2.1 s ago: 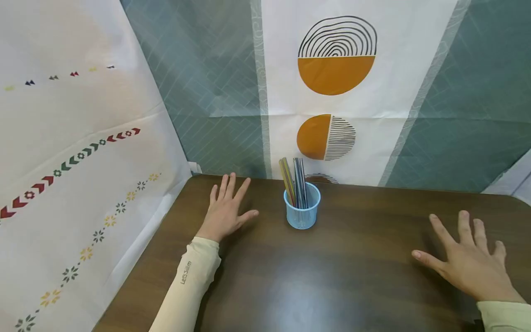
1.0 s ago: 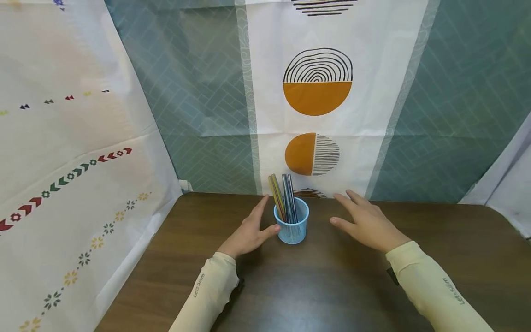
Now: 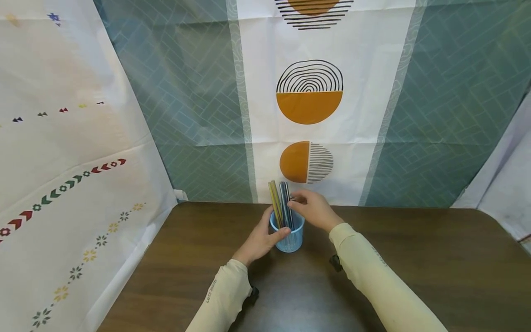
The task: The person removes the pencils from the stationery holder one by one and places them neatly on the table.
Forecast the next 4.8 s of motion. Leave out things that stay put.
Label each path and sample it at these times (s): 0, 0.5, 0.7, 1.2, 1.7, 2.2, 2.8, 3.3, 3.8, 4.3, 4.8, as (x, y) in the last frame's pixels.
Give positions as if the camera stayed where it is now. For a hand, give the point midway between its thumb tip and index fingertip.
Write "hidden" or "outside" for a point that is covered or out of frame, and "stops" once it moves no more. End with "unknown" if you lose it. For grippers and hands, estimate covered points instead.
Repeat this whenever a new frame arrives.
dark blue pencil with white eraser: (290, 205) (290, 205) (290, 205) (297, 199) (301, 195) (310, 187) (326, 187) (330, 193) (335, 203) (340, 213) (340, 230)
right hand: (287, 199) (286, 203) (287, 203) (293, 195) (299, 185) (310, 174) (327, 173) (330, 177) (333, 185) (337, 195) (334, 212)

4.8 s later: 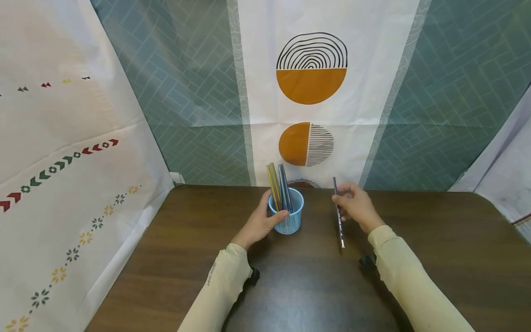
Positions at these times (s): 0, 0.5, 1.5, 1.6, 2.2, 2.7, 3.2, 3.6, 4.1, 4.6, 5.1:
dark blue pencil with white eraser: (339, 212) (336, 225) (337, 231) (338, 231) (338, 230) (337, 230) (333, 237) stops
right hand: (333, 195) (332, 206) (333, 211) (334, 211) (334, 211) (334, 211) (333, 208) (321, 191) (296, 177) (284, 174) (282, 176)

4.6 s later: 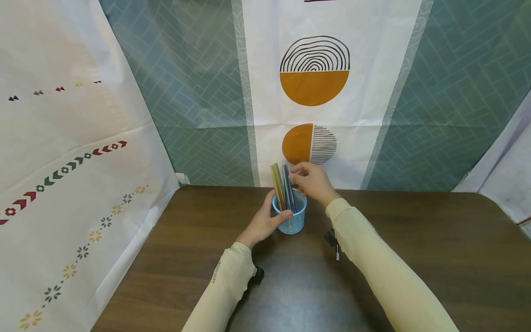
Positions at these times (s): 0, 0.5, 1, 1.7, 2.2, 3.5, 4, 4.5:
dark blue and silver pencil with white eraser: (290, 188) (289, 188) (291, 187) (297, 185) (304, 180) (319, 172) (331, 173) (345, 186)
right hand: (288, 174) (285, 176) (286, 177) (293, 172) (303, 156) (325, 145) (337, 145) (347, 158)

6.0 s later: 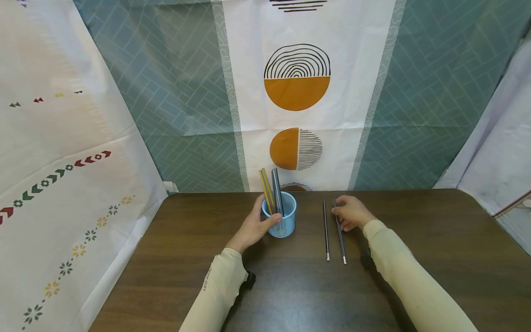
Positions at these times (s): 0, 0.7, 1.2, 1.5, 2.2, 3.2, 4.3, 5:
dark blue and silver pencil with white eraser: (339, 231) (326, 241) stops
dark blue pencil with white eraser: hidden hidden hidden (279, 191) (280, 191) (293, 182) (306, 173) (316, 177)
right hand: (332, 208) (326, 198) (300, 183) (285, 179) (275, 190) (289, 168) (307, 152) (317, 156)

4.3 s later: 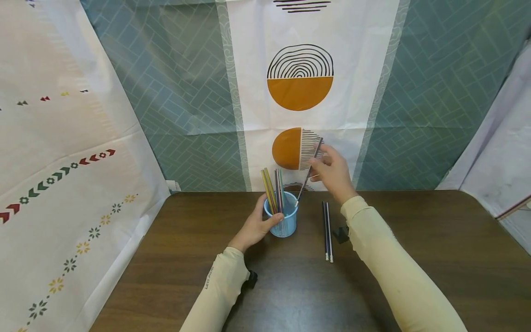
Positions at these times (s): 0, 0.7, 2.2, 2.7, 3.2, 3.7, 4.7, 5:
dark blue pencil with white eraser: (309, 172) (318, 177) (329, 197) (332, 203) (336, 209) (334, 220) (331, 229) (327, 237)
right hand: (310, 152) (319, 157) (330, 174) (334, 179) (338, 186) (336, 197) (331, 208) (332, 207)

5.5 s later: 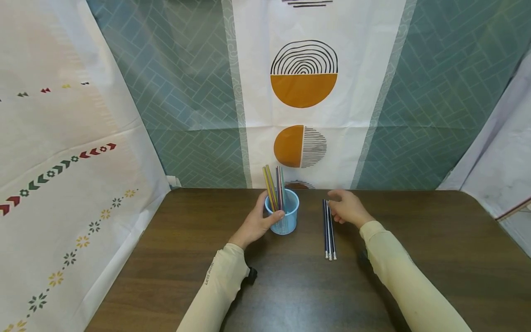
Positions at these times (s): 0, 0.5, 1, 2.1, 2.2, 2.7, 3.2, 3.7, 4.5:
light teal pencil: (283, 188) (283, 188) (283, 188) (283, 188) (283, 188) (284, 189) (285, 187) (287, 185) (292, 181)
right hand: (326, 198) (299, 184) (283, 180) (278, 181) (278, 181) (279, 180) (281, 178) (283, 175) (287, 170)

